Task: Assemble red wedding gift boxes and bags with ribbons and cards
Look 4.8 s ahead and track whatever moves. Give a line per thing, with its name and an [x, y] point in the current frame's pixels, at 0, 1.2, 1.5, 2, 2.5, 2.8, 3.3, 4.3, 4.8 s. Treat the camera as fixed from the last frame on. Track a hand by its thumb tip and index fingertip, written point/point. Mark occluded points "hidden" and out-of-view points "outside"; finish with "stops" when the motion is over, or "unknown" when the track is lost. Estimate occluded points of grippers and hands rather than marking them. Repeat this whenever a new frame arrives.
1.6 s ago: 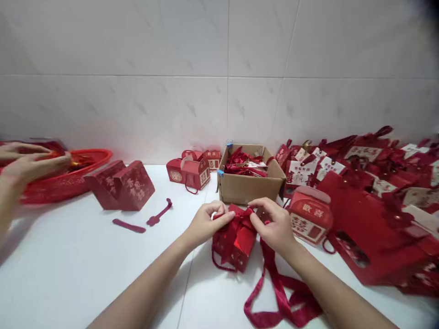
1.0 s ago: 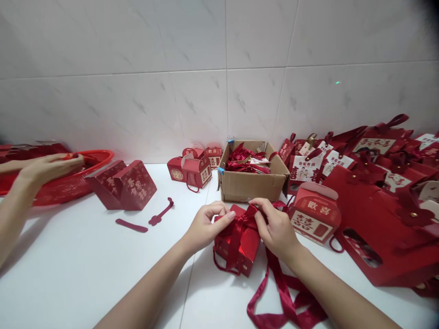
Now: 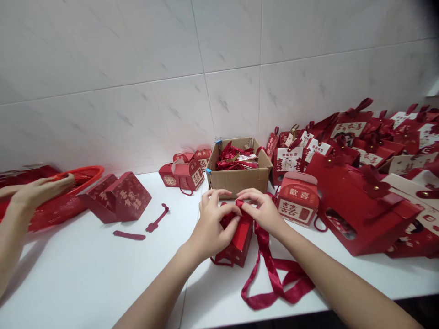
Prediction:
red gift box with ribbon bow: [235, 238] [232, 238] [231, 242] [230, 242] [228, 241] [228, 241] [229, 244] [225, 242] [221, 238]
left hand: [236, 217]/[241, 221] [226, 212]/[214, 223] [231, 211]/[215, 227] [229, 218]/[205, 228] [228, 221]/[202, 230] [225, 216]/[208, 230] [230, 223]/[203, 231] [222, 215]/[208, 229] [220, 219]/[215, 224]
right hand: [241, 204]/[237, 203] [241, 212]/[233, 206] [242, 216]/[231, 213] [245, 215]/[236, 214] [248, 213]/[238, 212] [248, 213]/[238, 212] [250, 212]/[242, 212] [246, 215]/[250, 212] [240, 233]/[248, 239]

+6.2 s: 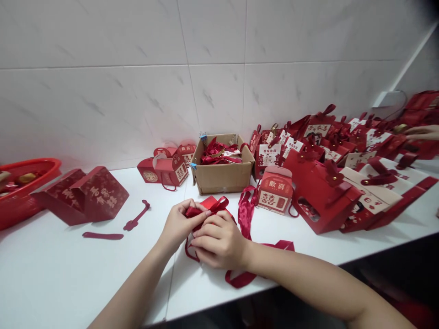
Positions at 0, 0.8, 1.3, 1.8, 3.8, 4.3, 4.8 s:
red gift box with ribbon bow: [204, 224] [210, 222] [212, 215] [409, 101] hidden hidden hidden
house-shaped red box with cord handle: [172, 171] [172, 171] [172, 171] [172, 171] [172, 171] [171, 172] [173, 192]
left hand: [211, 212]/[193, 216] [208, 209]/[195, 213] [198, 197]/[195, 202] [202, 196]/[197, 194] [186, 198]/[180, 194] [178, 172]/[168, 160] [173, 208]/[164, 194]
right hand: [193, 245]/[196, 247] [195, 251]/[193, 242] [212, 238]/[221, 189] [367, 128]/outside unknown

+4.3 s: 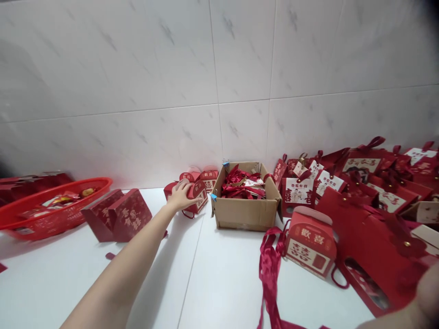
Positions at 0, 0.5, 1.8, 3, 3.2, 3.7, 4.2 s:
house-shaped red box with cord handle: [194, 197] [193, 225] [235, 268] [208, 267] [212, 263] [227, 264] [227, 264]
tapered red floral gift box: [130, 216] [130, 216] [130, 216] [130, 216] [130, 216] [149, 221] [211, 251]
left hand: [201, 198]/[193, 185] [191, 243]/[184, 228] [221, 289]/[223, 290] [192, 266]/[196, 263] [176, 231]/[169, 217] [147, 218]/[146, 212] [205, 279]/[211, 258]

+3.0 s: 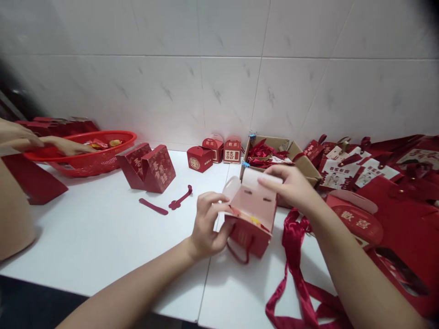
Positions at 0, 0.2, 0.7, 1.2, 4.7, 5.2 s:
house-shaped red box with cord handle: [251, 222] [246, 220] [283, 222] stops
tapered red floral gift box: [158, 169] [158, 169] [176, 175] [243, 211] [213, 174] [213, 174]
tapered red floral gift box: [134, 167] [134, 167] [134, 167] [134, 167] [153, 168] [153, 172]
left hand: [231, 218]/[236, 216] [211, 186]/[205, 171] [176, 171]/[175, 166] [240, 232]/[253, 215] [162, 166]/[151, 157] [157, 170]/[141, 162]
right hand: [258, 183]/[262, 187] [260, 196]/[264, 197] [296, 168]/[301, 162] [238, 222]/[239, 193] unknown

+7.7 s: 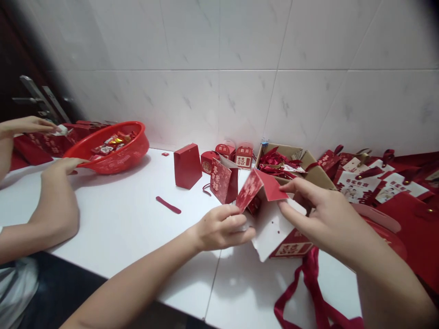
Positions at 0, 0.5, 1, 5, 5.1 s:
tapered red floral gift box: [266, 212] [239, 214] [239, 228] [246, 181] [246, 181]
small shiny red box with gold emblem: [208, 163] [208, 163] [208, 163] [193, 223] [198, 246]
left hand: [247, 225]/[251, 233] [221, 189]/[225, 198] [222, 199]/[228, 212] [183, 216]/[190, 207] [179, 237]/[187, 229]
right hand: [284, 203]/[280, 197] [262, 238]/[277, 260] [266, 248]/[272, 267] unknown

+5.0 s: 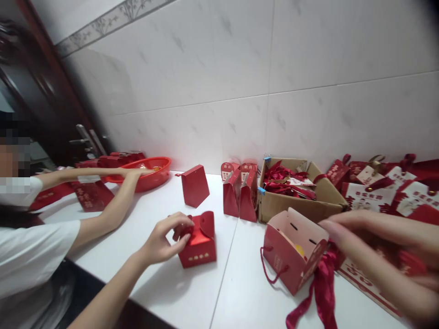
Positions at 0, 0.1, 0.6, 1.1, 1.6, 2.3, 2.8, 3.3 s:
small shiny red box with gold emblem: [197, 241] [199, 264] [204, 280] [207, 281] [211, 292] outside [213, 309] [214, 263]
left hand: [188, 234]/[194, 227] [183, 256]/[189, 247] [177, 258]/[166, 240] [179, 267]/[195, 267] [178, 293]/[187, 317] outside outside/[193, 308] [204, 257]/[203, 240]

